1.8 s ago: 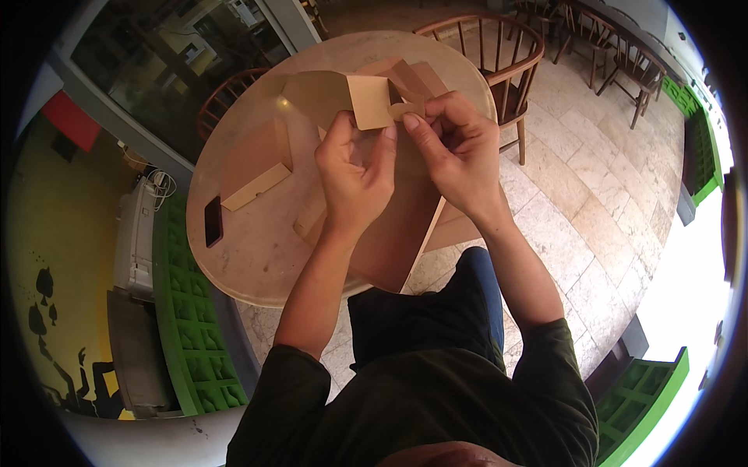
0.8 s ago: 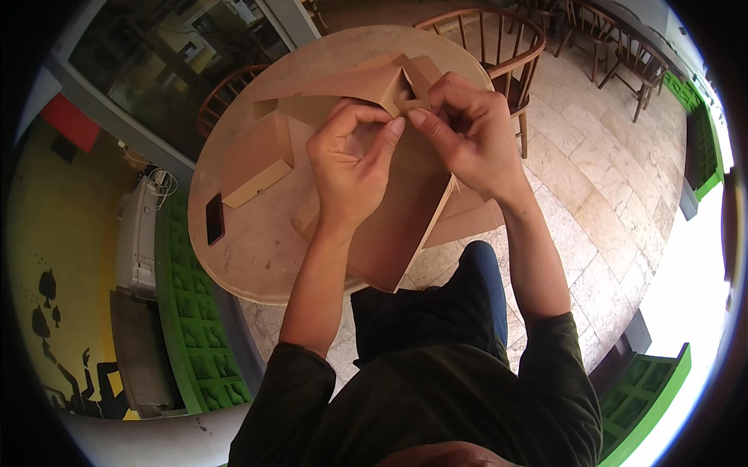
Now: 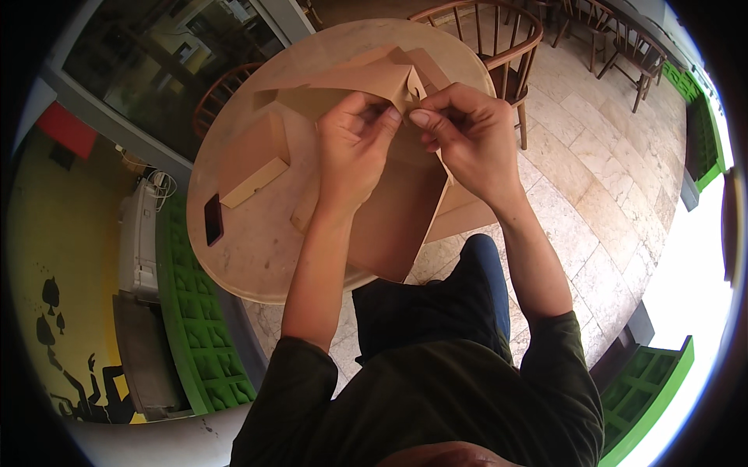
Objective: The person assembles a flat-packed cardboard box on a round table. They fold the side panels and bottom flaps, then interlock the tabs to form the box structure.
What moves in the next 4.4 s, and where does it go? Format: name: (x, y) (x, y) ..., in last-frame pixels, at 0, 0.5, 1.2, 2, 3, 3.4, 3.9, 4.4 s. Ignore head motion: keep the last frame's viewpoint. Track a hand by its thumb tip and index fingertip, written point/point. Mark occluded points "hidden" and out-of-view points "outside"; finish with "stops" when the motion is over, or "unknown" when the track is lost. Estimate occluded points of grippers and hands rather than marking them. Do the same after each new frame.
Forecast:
brown cardboard box with hinged lid: (392, 175) (385, 171) (397, 147) (412, 156) (426, 147) (419, 152) (421, 156) (420, 159)
left hand: (397, 110)/(398, 104) (416, 80)/(429, 67) (348, 162)/(336, 160) (357, 179)/(358, 187) (371, 192)/(373, 198) (374, 194)/(374, 203) (375, 196)/(380, 201) (367, 197)/(375, 200)
right hand: (416, 113)/(419, 114) (421, 95)/(439, 66) (439, 41)/(447, 29) (338, 131)/(349, 142) (386, 190)/(380, 187) (380, 199)/(376, 196) (378, 201)/(384, 207) (379, 215)/(382, 216)

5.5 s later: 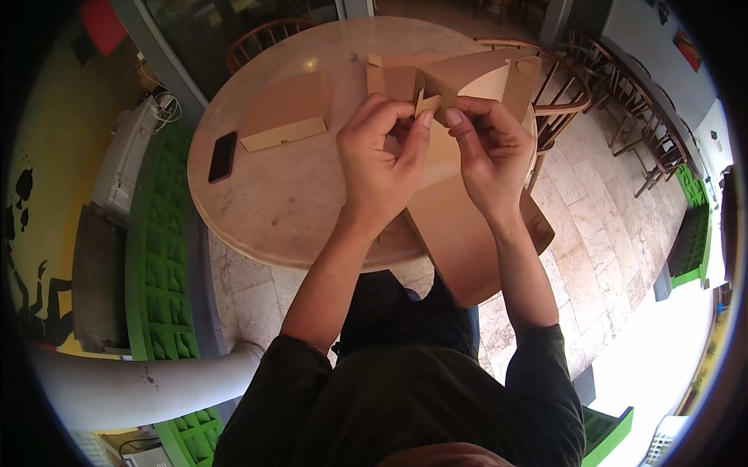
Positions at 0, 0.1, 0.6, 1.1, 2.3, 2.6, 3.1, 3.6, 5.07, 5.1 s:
brown cardboard box with hinged lid: (450, 187) (450, 186) (451, 184) (458, 183) (458, 157) (453, 182) (460, 199) (455, 196) (270, 78) (274, 82)
left hand: (424, 115)/(420, 116) (425, 115)/(423, 117) (430, 118)/(428, 121) (437, 122)/(424, 127) (383, 79)/(397, 45) (363, 190)/(394, 158) (381, 236)/(399, 195) (406, 245)/(397, 201) (231, 89)/(235, 89) (237, 92)/(240, 92)
right hand: (449, 115)/(448, 105) (449, 113)/(449, 106) (450, 115)/(451, 109) (453, 109)/(450, 110) (551, 114)/(536, 77) (525, 218)/(517, 189) (517, 243)/(516, 222) (493, 252)/(515, 225) (538, 232)/(541, 218) (539, 233)/(542, 220)

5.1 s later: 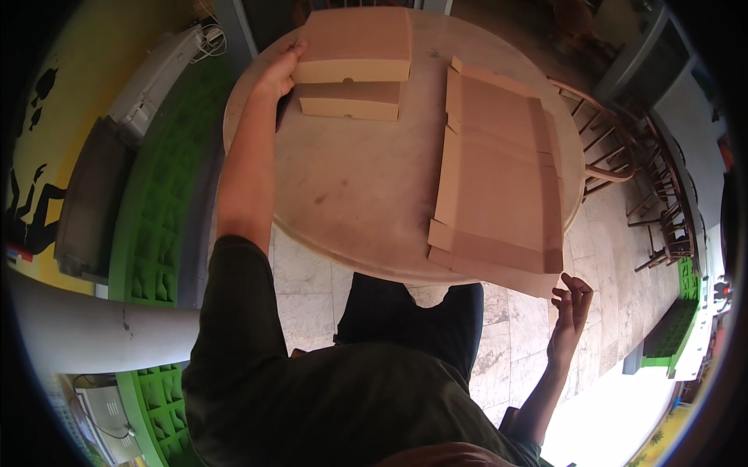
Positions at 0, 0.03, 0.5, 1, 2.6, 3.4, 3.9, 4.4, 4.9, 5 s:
brown cardboard box with hinged lid: (354, 44) (355, 51) (350, 68) stops
flat die-cut cardboard box blank: (497, 169) (497, 169) (499, 174) (495, 183) (506, 220) (515, 210) (517, 209) (509, 201) (517, 188) (517, 186)
left hand: (306, 41)/(308, 43) (310, 46)/(311, 48) (305, 68)/(301, 67) (319, 71)/(316, 71) (482, 265)/(482, 262) (490, 283)/(484, 293) (497, 283)/(494, 291) (497, 295)/(488, 294) (491, 302)/(501, 295) (486, 300)/(492, 298)
right hand: (570, 291)/(573, 278) (570, 292)/(573, 279) (532, 271)/(542, 254) (488, 266)/(492, 241) (495, 315)/(499, 303) (505, 300)/(506, 282) (507, 302)/(508, 285) (504, 290)/(503, 291) (505, 279)/(502, 284) (505, 278)/(502, 281)

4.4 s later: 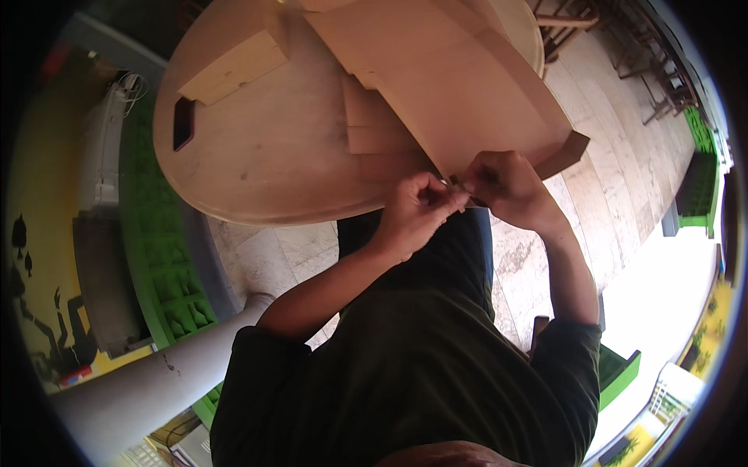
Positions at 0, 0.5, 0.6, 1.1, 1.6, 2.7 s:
flat die-cut cardboard box blank: (438, 79) (442, 60) (444, 59) (461, 68) (434, 64) (431, 78)
left hand: (462, 193)/(452, 196) (461, 203)/(469, 191) (454, 203)/(461, 198) (419, 180)/(419, 184) (429, 181)/(433, 173) (443, 163)/(442, 163)
right hand: (472, 184)/(473, 185) (472, 169)/(472, 177) (472, 168)/(472, 172) (567, 124)/(564, 118) (492, 169)/(491, 167) (459, 171)/(468, 180)

